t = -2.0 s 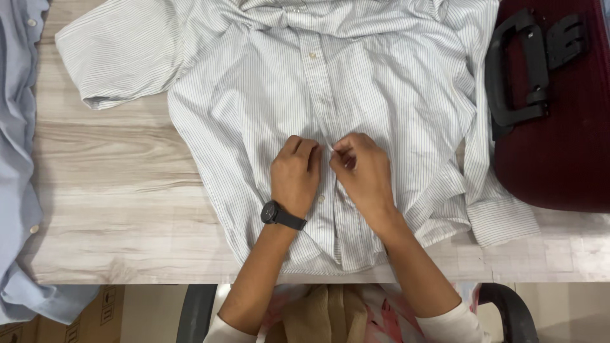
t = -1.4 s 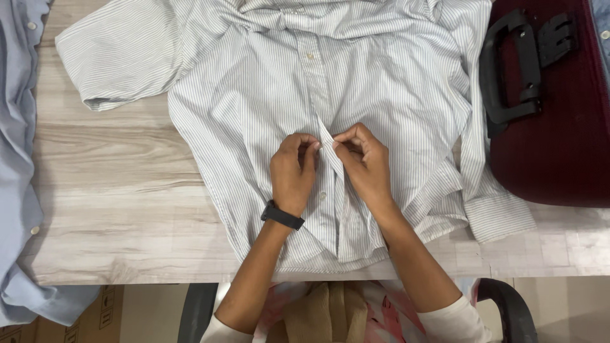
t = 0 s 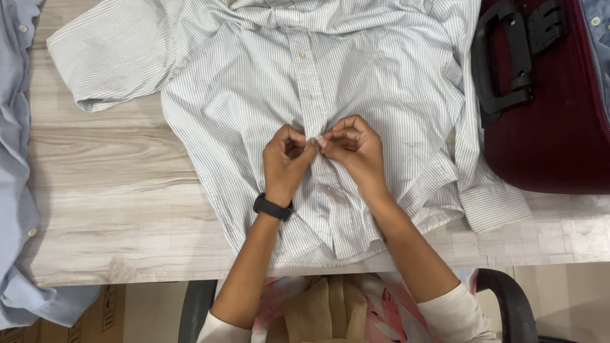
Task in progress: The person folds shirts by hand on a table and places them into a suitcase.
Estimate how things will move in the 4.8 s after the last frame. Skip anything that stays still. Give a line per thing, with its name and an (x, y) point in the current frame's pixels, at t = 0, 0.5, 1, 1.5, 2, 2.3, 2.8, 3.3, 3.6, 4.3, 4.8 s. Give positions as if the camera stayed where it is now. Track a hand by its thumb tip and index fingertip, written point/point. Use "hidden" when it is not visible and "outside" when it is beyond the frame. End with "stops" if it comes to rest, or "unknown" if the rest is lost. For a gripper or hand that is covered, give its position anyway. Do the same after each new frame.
white pinstriped button-up shirt: (315, 107) (315, 101) (317, 106) (321, 104) (316, 103) (317, 103) (316, 102) (316, 104) (317, 101) (268, 116) (230, 109)
left hand: (315, 140)/(306, 142) (309, 160)/(320, 127) (302, 175)/(312, 163) (321, 181)/(318, 177) (324, 177)/(323, 172) (325, 180)/(326, 174) (329, 179)/(325, 176) (331, 184)/(324, 187) (328, 182)/(322, 176) (386, 80)/(399, 47) (114, 70)/(81, 63)
right hand: (323, 142)/(333, 131) (332, 172)/(334, 154) (325, 189)/(331, 178) (346, 178)/(346, 175) (346, 180)/(341, 175) (337, 186)/(337, 178) (336, 186)/(338, 177) (342, 183)/(339, 178) (357, 171)/(352, 169) (291, 244)/(265, 225) (352, 156)/(347, 119)

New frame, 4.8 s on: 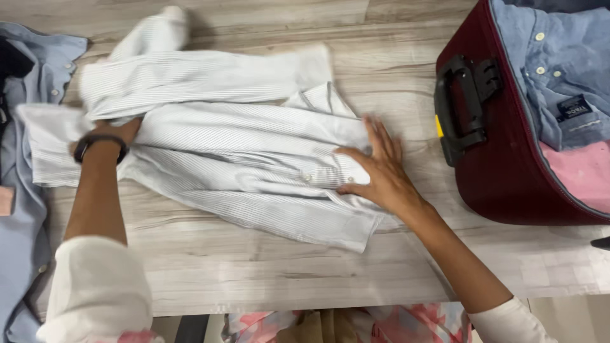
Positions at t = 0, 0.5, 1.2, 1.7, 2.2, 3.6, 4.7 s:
white pinstriped button-up shirt: (229, 152) (251, 153) (246, 130) (223, 114) (213, 65) (281, 228) (289, 218)
left hand: (131, 121)/(104, 116) (190, 53)/(192, 60) (92, 147)/(78, 165) (95, 74)/(67, 31) outside (146, 120)/(161, 100) unknown
right hand: (337, 194)/(330, 162) (308, 219)/(293, 203) (396, 140)/(395, 130) (339, 129)/(346, 113) (431, 64)/(430, 72) (308, 152)/(308, 140) (346, 125)/(351, 117)

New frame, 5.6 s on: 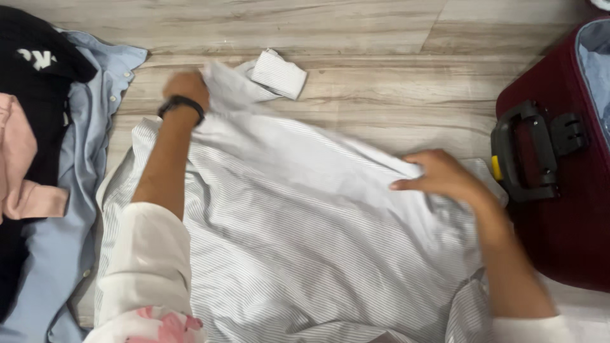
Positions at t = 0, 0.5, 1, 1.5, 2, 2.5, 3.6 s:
white pinstriped button-up shirt: (305, 238) (308, 215) (293, 194) (282, 159) (282, 149) (274, 155) (280, 159)
left hand: (204, 86)/(199, 83) (244, 108)/(221, 75) (229, 125)/(212, 103) (218, 77)/(201, 62) (266, 101)/(246, 77) (392, 212)/(384, 163) (451, 277)/(464, 274)
right hand: (390, 179)/(400, 153) (415, 125)/(438, 94) (371, 143)/(391, 115) (356, 78)/(363, 55) (375, 93)/(378, 72) (443, 182)/(460, 177) (492, 94)/(496, 75)

